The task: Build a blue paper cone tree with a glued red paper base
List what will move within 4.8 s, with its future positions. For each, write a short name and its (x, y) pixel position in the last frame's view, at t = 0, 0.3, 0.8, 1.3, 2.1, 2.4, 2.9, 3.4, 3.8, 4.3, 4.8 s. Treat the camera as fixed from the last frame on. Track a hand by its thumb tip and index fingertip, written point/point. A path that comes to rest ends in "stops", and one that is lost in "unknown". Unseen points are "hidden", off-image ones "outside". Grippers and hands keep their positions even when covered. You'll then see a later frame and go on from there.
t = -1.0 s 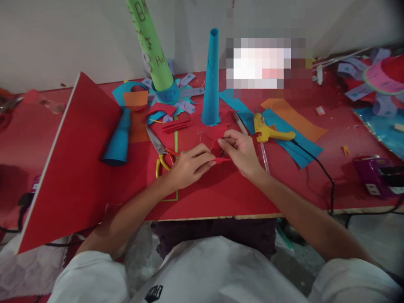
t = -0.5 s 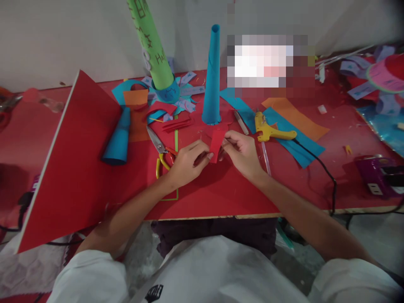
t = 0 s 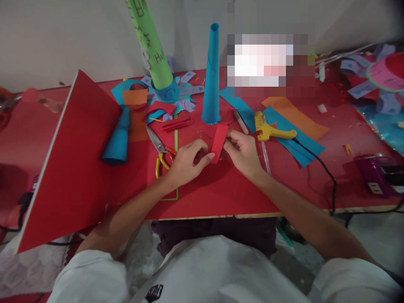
red paper strip: (218, 143) (217, 149) (212, 159) (220, 153) (210, 151) (213, 153) (213, 152) (213, 152) (213, 151) stops
left hand: (213, 154)/(205, 157) (210, 148)/(204, 149) (202, 148)/(205, 146) (218, 165)/(216, 158) (212, 152)/(198, 161) (211, 155)/(202, 163) (210, 154)/(205, 162) (210, 154)/(205, 163) (211, 153)/(203, 162) (213, 151)/(200, 160) (214, 152)/(201, 156)
right hand: (219, 139)/(216, 143) (217, 143)/(214, 147) (216, 138)/(220, 146) (224, 131)/(227, 141) (217, 139)/(220, 148) (216, 143)/(219, 151) (219, 148)/(217, 151) (219, 148)/(217, 151) (217, 146)/(216, 151) stops

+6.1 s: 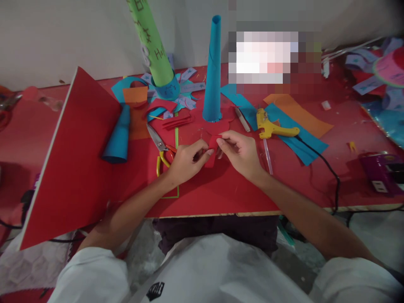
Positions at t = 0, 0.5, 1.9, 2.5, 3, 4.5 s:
red paper strip: (212, 151) (212, 151) (216, 146) (215, 145) (218, 141) (219, 142)
left hand: (214, 151)/(205, 158) (213, 151)/(205, 158) (214, 155)/(205, 161) (212, 153)/(202, 160) (214, 155)/(202, 161) (217, 153)/(209, 165)

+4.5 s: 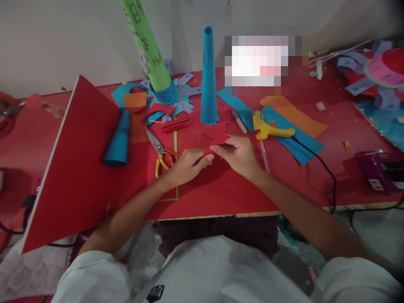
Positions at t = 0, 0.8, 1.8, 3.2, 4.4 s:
red paper strip: (215, 144) (211, 138) (215, 144) (222, 155) (218, 156)
yellow hot glue gun: (266, 130) (266, 130) (266, 130) (266, 130) (296, 95)
left hand: (214, 155)/(206, 167) (209, 148)/(203, 164) (213, 154)/(205, 168) (212, 160)/(208, 162) (217, 109)/(214, 95)
right hand: (209, 146)/(210, 151) (237, 121)/(230, 131) (223, 133)/(217, 137) (281, 109)/(268, 105) (288, 107)/(292, 100)

